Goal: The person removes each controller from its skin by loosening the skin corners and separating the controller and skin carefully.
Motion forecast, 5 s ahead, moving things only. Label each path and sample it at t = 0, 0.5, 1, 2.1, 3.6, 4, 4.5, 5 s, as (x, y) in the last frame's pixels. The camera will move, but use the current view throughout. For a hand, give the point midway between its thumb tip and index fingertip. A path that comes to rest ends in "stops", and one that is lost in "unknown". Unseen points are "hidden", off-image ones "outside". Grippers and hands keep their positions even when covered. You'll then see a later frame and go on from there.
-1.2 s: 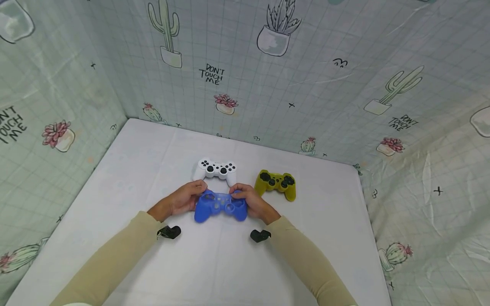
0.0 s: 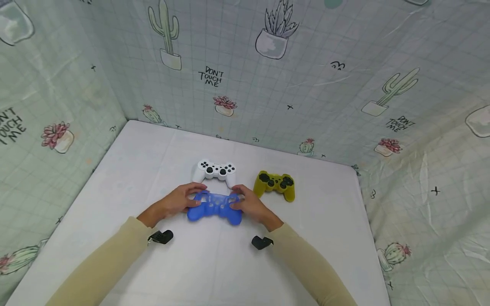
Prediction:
left hand: (202, 196) (194, 194) (190, 199) (185, 206) (243, 175) (258, 177) (265, 178) (269, 177)
right hand: (228, 197) (229, 199) (228, 203) (227, 202) (270, 181) (278, 182) (283, 180) (288, 178)

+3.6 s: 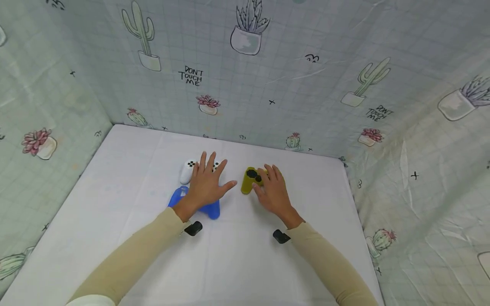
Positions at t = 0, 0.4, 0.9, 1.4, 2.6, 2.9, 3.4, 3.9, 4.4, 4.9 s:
black controller with yellow skin: (259, 179) (259, 179) (261, 177) (264, 177) (264, 179) (265, 180) (265, 182) (263, 184) (262, 186) (259, 191)
left hand: (228, 172) (243, 173) (251, 174) (255, 173) (248, 168) (249, 168) (250, 168) (252, 172) (252, 180) (251, 190)
right hand: (255, 177) (263, 178) (268, 175) (274, 173) (278, 172) (278, 172) (276, 173) (275, 176) (272, 184) (269, 194)

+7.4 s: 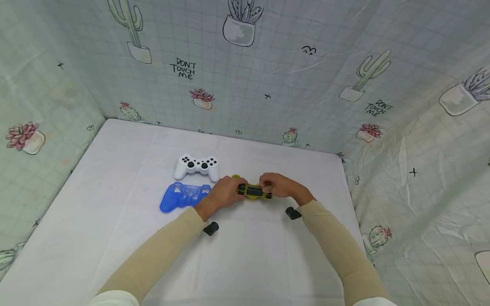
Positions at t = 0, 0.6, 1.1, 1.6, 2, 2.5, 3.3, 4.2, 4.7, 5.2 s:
right hand: (262, 191) (262, 190) (262, 192) (263, 196) (264, 197) (263, 197) (266, 191) (270, 192) (274, 193) (277, 195)

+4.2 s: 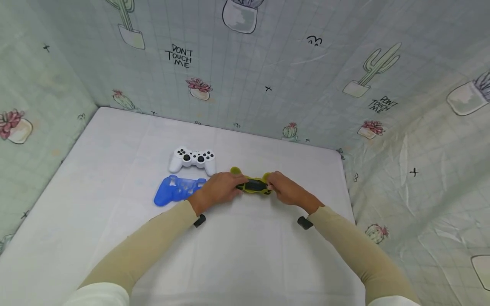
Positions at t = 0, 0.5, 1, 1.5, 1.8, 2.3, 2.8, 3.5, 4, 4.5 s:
right hand: (268, 189) (271, 190) (275, 192) (272, 189) (268, 186) (263, 191) (269, 191) (279, 190) (277, 191) (272, 185)

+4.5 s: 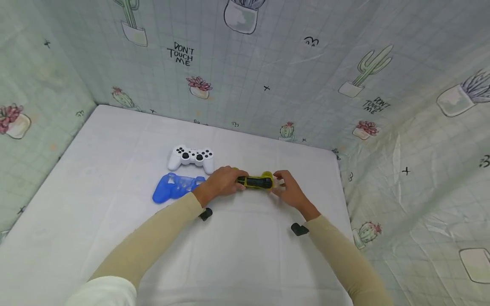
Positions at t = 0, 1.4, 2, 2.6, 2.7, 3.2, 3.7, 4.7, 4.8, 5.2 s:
right hand: (270, 183) (257, 186) stops

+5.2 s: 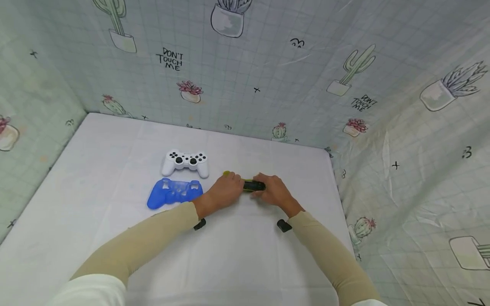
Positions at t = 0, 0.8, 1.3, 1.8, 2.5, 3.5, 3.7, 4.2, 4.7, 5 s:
left hand: (237, 186) (221, 182) (216, 181) (217, 179) (221, 176) (230, 181) (228, 181) (228, 177) (228, 174) (230, 172)
right hand: (251, 187) (250, 187) (250, 186) (250, 186) (252, 183) (254, 177) (257, 174) stops

